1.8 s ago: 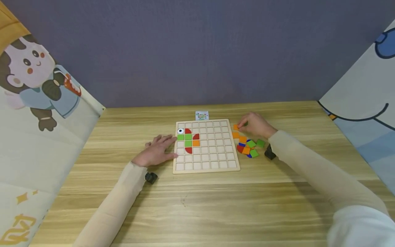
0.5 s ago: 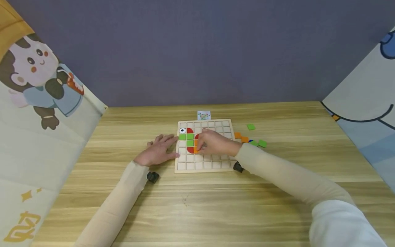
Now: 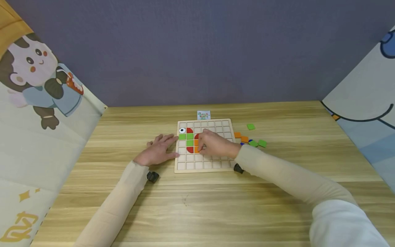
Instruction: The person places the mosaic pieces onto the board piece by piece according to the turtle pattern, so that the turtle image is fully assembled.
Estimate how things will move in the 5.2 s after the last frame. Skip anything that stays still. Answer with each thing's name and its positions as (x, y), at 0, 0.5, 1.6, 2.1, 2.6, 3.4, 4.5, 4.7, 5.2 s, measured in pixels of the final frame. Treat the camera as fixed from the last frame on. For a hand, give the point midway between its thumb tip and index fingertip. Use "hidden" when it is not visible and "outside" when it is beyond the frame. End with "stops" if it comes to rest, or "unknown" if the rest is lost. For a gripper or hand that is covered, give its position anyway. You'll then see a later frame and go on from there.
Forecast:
green square tile: (251, 126) (251, 126) (251, 127) (251, 127) (211, 136) (205, 136) (204, 140) stops
orange square tile: (245, 139) (245, 139) (245, 139) (245, 139) hidden hidden (245, 134) (245, 135) (211, 147)
right hand: (201, 153) (195, 153) (254, 129) (253, 129) (215, 138) (210, 136) (248, 138) (247, 138) (214, 149)

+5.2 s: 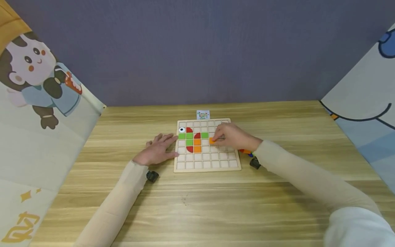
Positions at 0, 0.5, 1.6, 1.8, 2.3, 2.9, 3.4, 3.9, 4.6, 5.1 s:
orange square tile: (212, 141) (204, 142) stops
green square tile: (253, 141) (253, 141) (253, 141) (253, 141) (252, 143) (234, 141) (206, 149) stops
right hand: (216, 144) (207, 145) (240, 134) (243, 135) (255, 146) (238, 144) (210, 152) (211, 151) (225, 142) (245, 135)

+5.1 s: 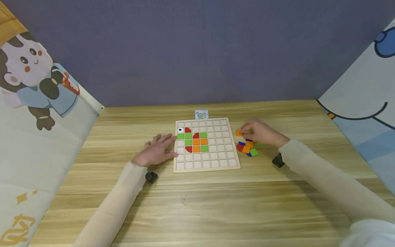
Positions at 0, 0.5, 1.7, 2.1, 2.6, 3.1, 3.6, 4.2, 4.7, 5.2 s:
orange square tile: (239, 133) (236, 131) (211, 135) stops
green square tile: (260, 143) (260, 143) hidden hidden (259, 143) (258, 142) (231, 141) (211, 141) (213, 138) (213, 137)
right hand: (244, 134) (237, 133) (217, 136) (245, 142) (263, 146) (263, 144) (234, 143) (214, 144) (220, 139) (249, 147)

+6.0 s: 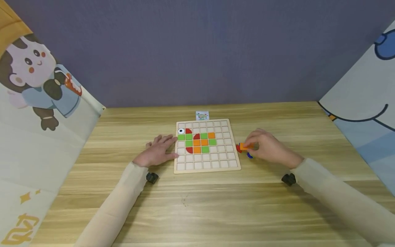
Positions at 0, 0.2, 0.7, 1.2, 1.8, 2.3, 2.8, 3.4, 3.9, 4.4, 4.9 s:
orange square tile: (244, 147) (233, 148) (216, 148) stops
red quarter-circle tile: (239, 149) (239, 149) (239, 149) (239, 149) (239, 149) (239, 149) (239, 149) (241, 146) (240, 145) (230, 138) (218, 134)
right hand: (247, 151) (237, 152) (219, 152) (216, 152) (231, 144) (249, 149) (251, 150) (243, 151) (243, 150) (232, 142) (220, 137)

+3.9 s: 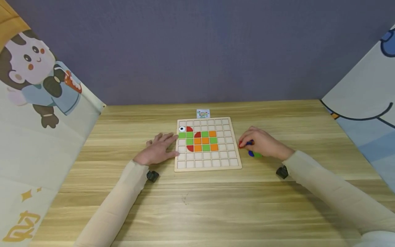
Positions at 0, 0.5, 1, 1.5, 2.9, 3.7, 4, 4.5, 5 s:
orange square tile: hidden hidden hidden (255, 147) (253, 147) (224, 140) stops
red quarter-circle tile: (241, 144) (231, 137) (219, 133) stops
right hand: (244, 149) (233, 141) (221, 136) (228, 133) (256, 151) (226, 144) (223, 144) (231, 145) (260, 161)

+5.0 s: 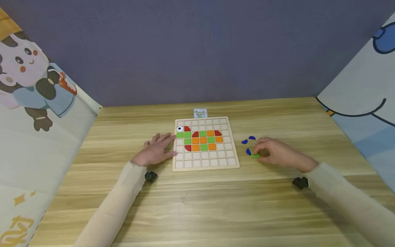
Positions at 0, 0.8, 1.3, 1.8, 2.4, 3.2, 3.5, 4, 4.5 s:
green square tile: (256, 155) (231, 149) (220, 146) stops
blue semicircle tile: (244, 142) hidden hidden hidden (244, 143) (238, 141) (237, 139) (228, 137) (227, 138)
right hand: (258, 160) (236, 153) (224, 150) (230, 145) (247, 147) (240, 144) (238, 142) (229, 141) (228, 140)

